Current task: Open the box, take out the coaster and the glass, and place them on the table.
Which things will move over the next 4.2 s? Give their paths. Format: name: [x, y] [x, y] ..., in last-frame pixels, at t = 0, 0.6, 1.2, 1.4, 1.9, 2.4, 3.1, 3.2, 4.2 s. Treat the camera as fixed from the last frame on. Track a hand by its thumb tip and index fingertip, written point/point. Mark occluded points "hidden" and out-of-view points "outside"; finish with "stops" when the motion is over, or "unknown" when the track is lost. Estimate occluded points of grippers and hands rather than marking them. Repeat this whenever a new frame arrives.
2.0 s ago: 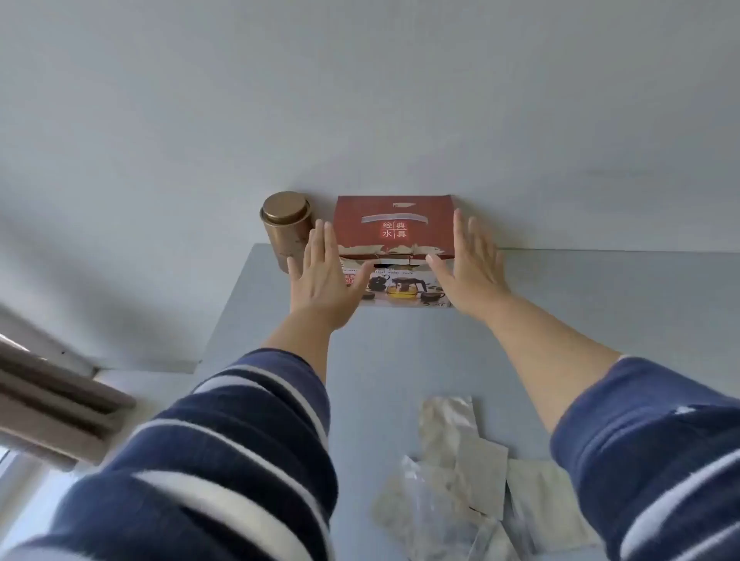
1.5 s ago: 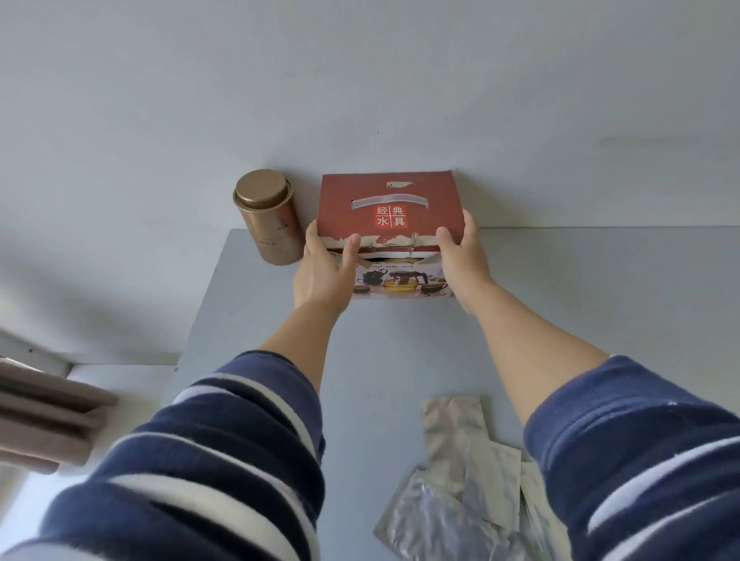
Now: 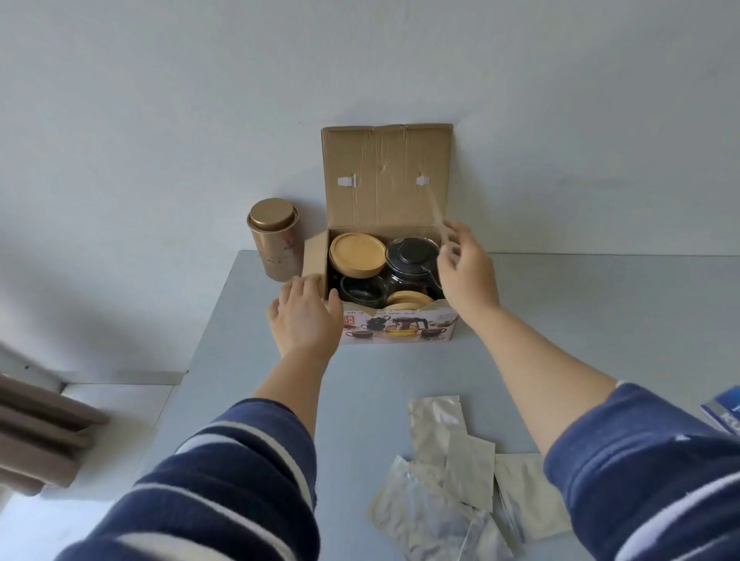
round wooden coaster: [357, 252] [357, 252] [357, 252] [357, 252] [357, 252] [357, 252] [360, 253] [363, 253] [387, 214]
round wooden coaster: [409, 298] [409, 298] [393, 300] [396, 301] [391, 305] [394, 309] [391, 304] [392, 304] [491, 234]
left hand: [329, 288]/[318, 276] [339, 294]/[318, 274] [338, 293]/[318, 274] [337, 293]/[317, 274] [339, 295]/[318, 274] [341, 293]/[331, 278] [340, 262]/[338, 261] [348, 257]/[344, 254] [381, 214]/[367, 228]
right hand: [446, 247]/[445, 222] [458, 277]/[454, 261] [407, 307]/[398, 312] [409, 302]/[400, 304] [398, 309]/[391, 308] [408, 302]/[395, 303] [407, 297]/[396, 299] [410, 294]/[397, 294] [525, 244]/[525, 224]

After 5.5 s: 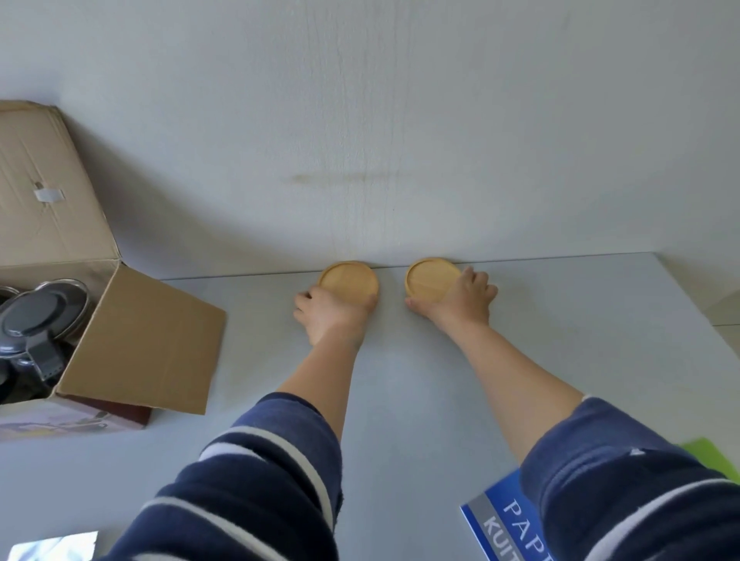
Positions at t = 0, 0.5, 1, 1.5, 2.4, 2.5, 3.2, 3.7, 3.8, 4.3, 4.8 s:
round wooden coaster: [349, 283] [349, 294] [361, 366] [356, 360] stops
round wooden coaster: [434, 281] [442, 288] [458, 360] [452, 359] stops
glass cup with black handle: outside outside outside outside outside outside outside [219, 259] [283, 268] [351, 272] [352, 278]
glass cup with black handle: outside outside outside outside outside outside [56, 229] [373, 250] [407, 258] [446, 268] [442, 266]
left hand: [374, 294]/[318, 295] [376, 314]/[309, 287] [387, 389]/[313, 342] [183, 316]/[142, 282] outside outside outside [247, 272]/[198, 241] [311, 280]/[264, 247] [372, 286]/[331, 256] [350, 280]/[300, 240]
right hand: [407, 298]/[469, 273] [413, 311]/[476, 282] [427, 390]/[494, 350] [325, 325]/[376, 277] outside/[20, 307] outside/[11, 315] outside/[83, 204] [329, 250]/[392, 241] [371, 258]/[428, 250] [414, 267]/[463, 262] [412, 274]/[472, 246]

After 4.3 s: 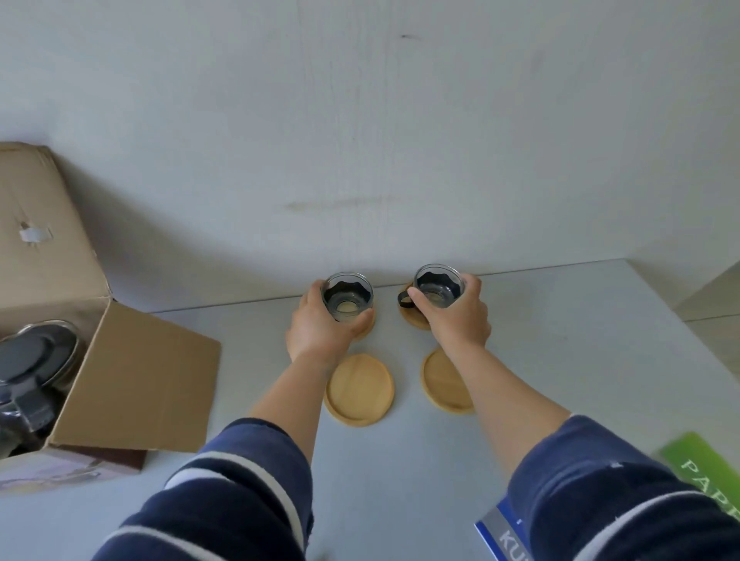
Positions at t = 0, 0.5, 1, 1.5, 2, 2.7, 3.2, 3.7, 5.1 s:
glass cup with black handle: outside outside outside outside outside outside outside [3, 327] [368, 381]
glass cup with black handle: hidden hidden hidden outside outside [15, 327] [30, 329] [201, 291] [478, 360]
left hand: [369, 309]/[325, 281] [348, 305]/[296, 268] outside outside outside outside outside [37, 364]/[3, 270] [341, 386]/[283, 317]
right hand: [409, 288]/[455, 280] [408, 295]/[462, 265] [160, 334]/[175, 306] outside outside outside/[46, 298] outside/[40, 289] [119, 315]/[211, 264] [385, 362]/[441, 295]

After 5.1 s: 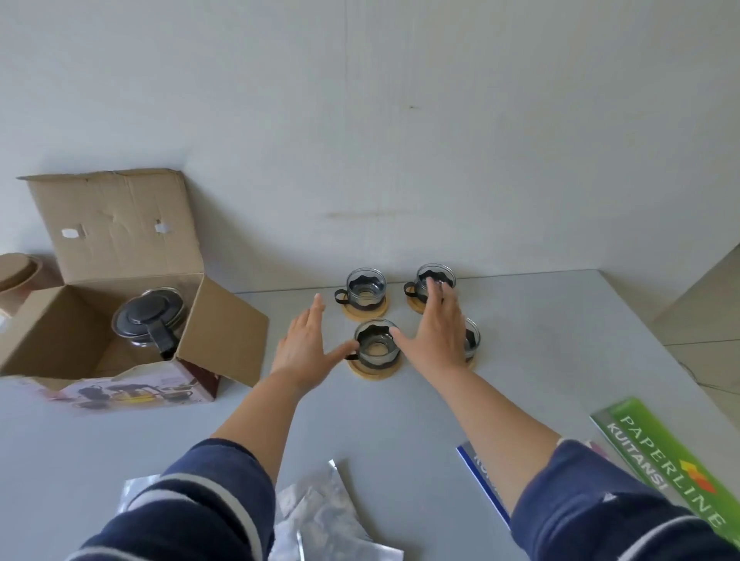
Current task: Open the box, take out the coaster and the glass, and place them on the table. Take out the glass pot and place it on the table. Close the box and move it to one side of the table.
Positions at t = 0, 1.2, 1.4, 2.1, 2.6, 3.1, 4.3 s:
red cardboard tea set box: [127, 324] [108, 334] [127, 333] [130, 341] [107, 375] [99, 377] [58, 382]
glass teapot with black lid: [153, 320] [145, 319] [141, 316] [214, 276] [272, 309] stops
left hand: [356, 338]/[316, 290] [33, 361]/outside [53, 356]/[33, 322] [51, 373]/[30, 334] [2, 419]/outside outside outside
right hand: [389, 324]/[431, 278] [151, 347]/[175, 338] [150, 335]/[176, 333] [227, 274]/[242, 290] [279, 323]/[301, 324] [237, 381]/[269, 384] [119, 285]/[174, 276]

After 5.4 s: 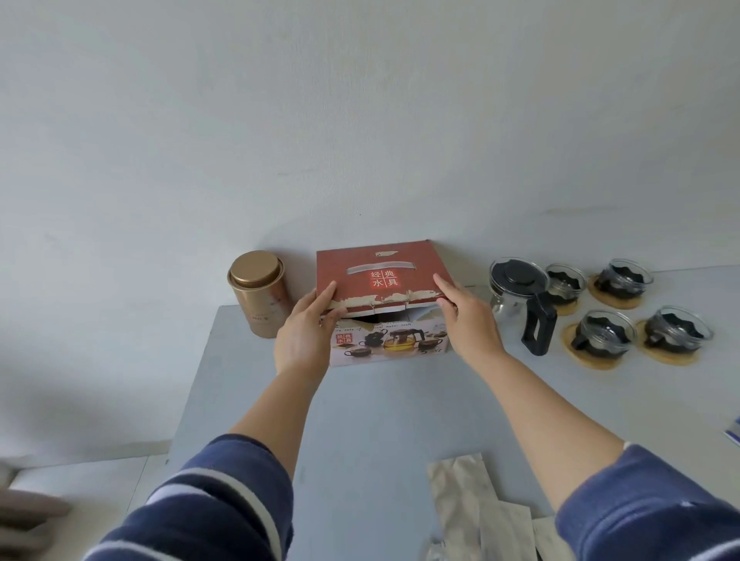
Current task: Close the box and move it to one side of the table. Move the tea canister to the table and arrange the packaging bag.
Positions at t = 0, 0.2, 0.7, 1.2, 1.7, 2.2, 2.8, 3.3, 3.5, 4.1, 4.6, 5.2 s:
gold tea canister: [261, 293] [261, 293] [261, 293] [261, 293] [263, 292] [245, 322] [615, 296] [736, 243] [706, 258] [686, 264] stops
left hand: [338, 303]/[332, 278] [335, 295]/[332, 274] [351, 322]/[334, 283] [311, 442]/[254, 389] [299, 451]/[256, 397] [303, 443]/[259, 401] [557, 418]/[525, 387] [575, 385]/[537, 359] [573, 385]/[534, 360] [572, 386]/[536, 362] [572, 385]/[534, 362] [564, 438]/[520, 401]
right hand: [442, 298]/[435, 274] [442, 299]/[434, 274] [449, 318]/[432, 281] [273, 323]/[265, 287] [229, 301]/[281, 268] [210, 334]/[263, 286] [600, 301]/[641, 261] [717, 242]/outside [692, 257]/[737, 234] [677, 264]/[715, 245] [691, 275]/outside [661, 438]/[639, 384]

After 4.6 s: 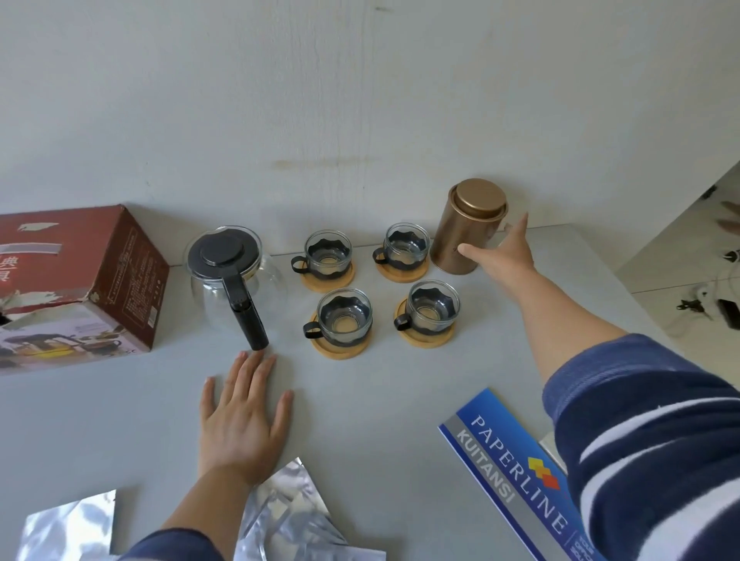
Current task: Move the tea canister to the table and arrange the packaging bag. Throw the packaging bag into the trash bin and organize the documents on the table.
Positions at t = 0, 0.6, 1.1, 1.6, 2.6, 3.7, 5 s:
bunch of silver foil bags: [277, 520] [277, 520] [228, 530] outside outside outside outside
left hand: [285, 389]/[270, 357] [213, 472]/[199, 419] outside outside outside outside outside
right hand: [461, 245]/[529, 213] [308, 469]/[337, 389] outside/[331, 514] outside outside unknown

